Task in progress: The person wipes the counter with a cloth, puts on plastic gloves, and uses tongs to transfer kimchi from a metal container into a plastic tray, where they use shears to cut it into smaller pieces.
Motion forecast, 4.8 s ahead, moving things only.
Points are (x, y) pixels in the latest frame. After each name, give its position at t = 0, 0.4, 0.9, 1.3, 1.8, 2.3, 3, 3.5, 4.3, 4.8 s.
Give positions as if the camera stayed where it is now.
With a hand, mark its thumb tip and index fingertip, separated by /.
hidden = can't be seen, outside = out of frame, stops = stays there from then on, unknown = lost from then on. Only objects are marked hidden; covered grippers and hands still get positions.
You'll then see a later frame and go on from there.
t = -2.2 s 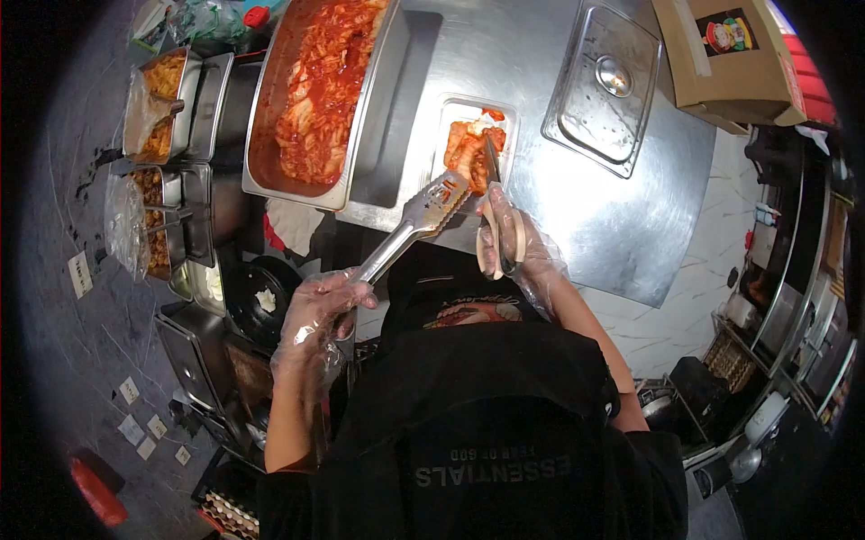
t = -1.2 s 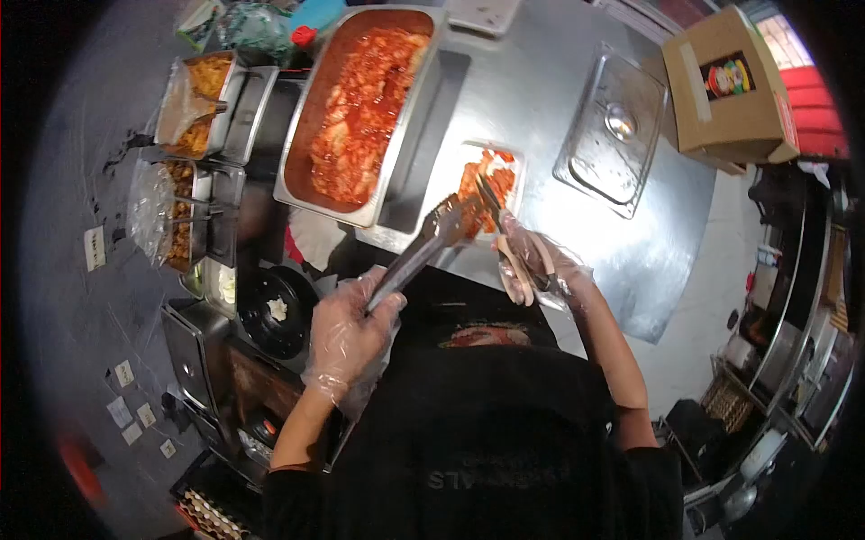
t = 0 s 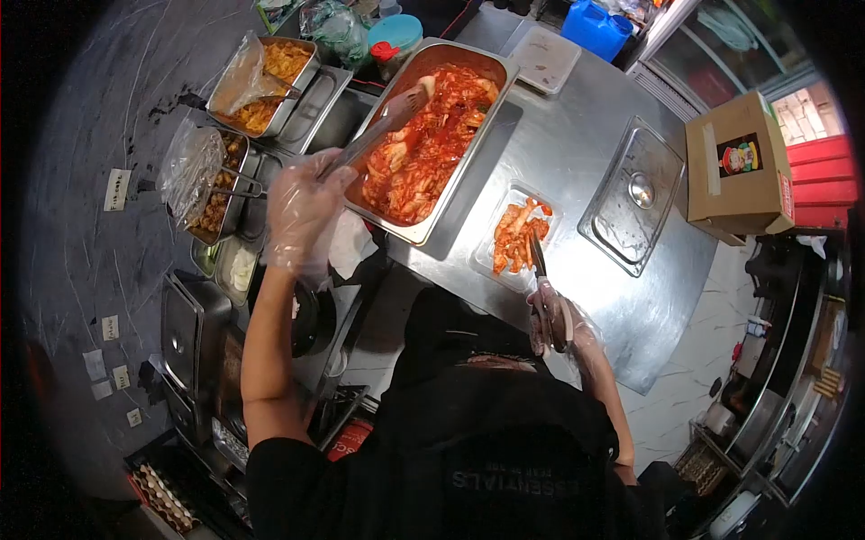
metal tongs: (370, 136) (464, 255) (484, 265) (483, 260) (465, 263) (467, 273) (462, 259) (469, 270) (472, 288) (464, 273)
kitchen shears with cream handles: (545, 288) (559, 294) (557, 301) (562, 302) (538, 301) (533, 291) (548, 296) (541, 301) (535, 287) (539, 297)
pale piece of kimchi: (426, 88) (541, 205) (528, 227) (530, 216) stops
left hand: (350, 170)/(340, 156) (428, 296)/(415, 265) (450, 298)/(449, 273) (458, 286)/(454, 264) (436, 287)/(446, 290) (438, 296)/(438, 296) (434, 280)/(434, 282) (441, 294)/(441, 291) (449, 313)/(449, 304) (441, 299)/(442, 297)
right hand: (545, 276)/(534, 304) (558, 286)/(543, 306) (552, 290)/(545, 313) (561, 294)/(550, 315) (552, 287)/(520, 310) (539, 279)/(516, 301) (549, 297)/(533, 303) (545, 296)/(525, 310) (528, 283)/(520, 297) (539, 291)/(526, 308)

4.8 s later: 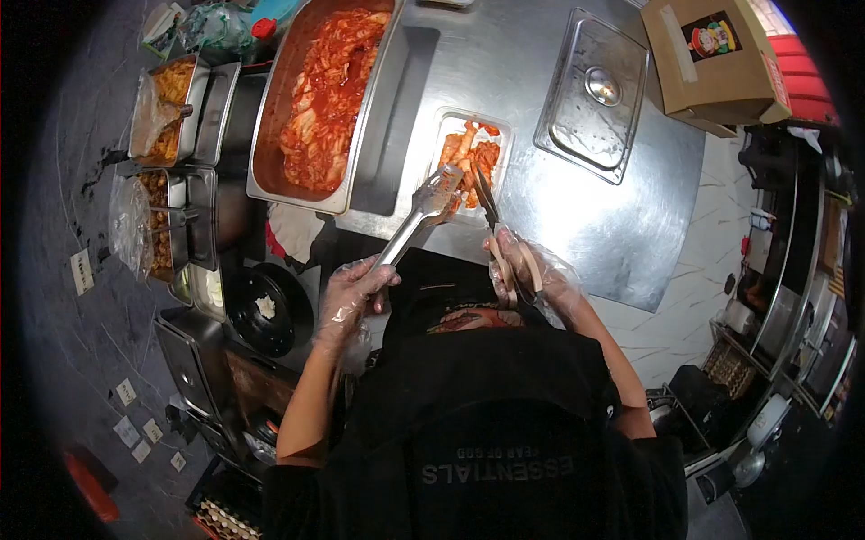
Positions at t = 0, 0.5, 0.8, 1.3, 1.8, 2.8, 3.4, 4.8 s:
metal tongs: (408, 227) (414, 244) (411, 246) (409, 248) (404, 248) (292, 170) (231, 127) (412, 240)
kitchen shears with cream handles: (499, 234) (497, 236) (495, 236) (495, 235) (497, 232) (485, 231) (504, 233) (526, 245)
left hand: (388, 264)/(394, 259) (391, 278)/(394, 272) (389, 280)/(392, 279) (386, 281)/(390, 273) (376, 284)/(379, 271) (282, 231)/(260, 203) (224, 152)/(215, 135) (393, 287)/(377, 262)
right hand: (495, 229)/(489, 248) (487, 235)/(491, 254) (481, 237)/(488, 252) (493, 227)/(489, 247) (490, 231)/(486, 229) (466, 226)/(488, 247) (484, 236)/(500, 248) (515, 244)/(516, 255)

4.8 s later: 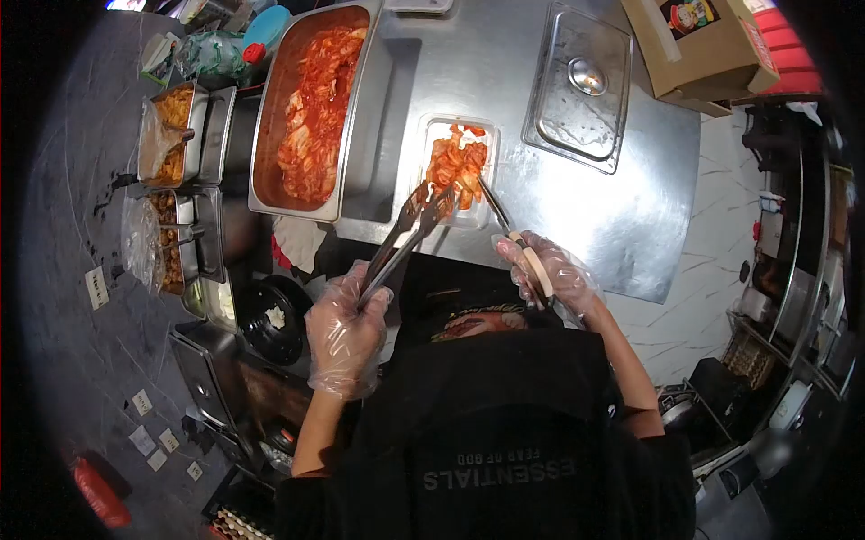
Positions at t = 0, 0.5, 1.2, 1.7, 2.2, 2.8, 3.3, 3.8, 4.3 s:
metal tongs: (401, 242) (402, 221) (396, 230) (408, 229) (412, 218) (395, 225) (398, 235) (415, 229) (390, 228)
kitchen shears with cream handles: (515, 240) (514, 240) (507, 239) (501, 240) (501, 239) (490, 242) (506, 237) (509, 236) (497, 238)
left hand: (385, 288)/(370, 265) (379, 264)/(374, 235) (386, 268)/(377, 253) (384, 278)/(374, 250) (382, 260)/(385, 234) (367, 279)/(361, 252) (369, 282)/(368, 248) (392, 272)/(392, 243) (372, 280)/(363, 260)
right hand: (502, 239)/(508, 251) (503, 240)/(509, 255) (511, 226)/(498, 258) (509, 224)/(487, 256) (510, 224)/(491, 257) (508, 217)/(474, 259) (515, 223)/(491, 252) (520, 227)/(498, 253) (518, 227)/(484, 259)

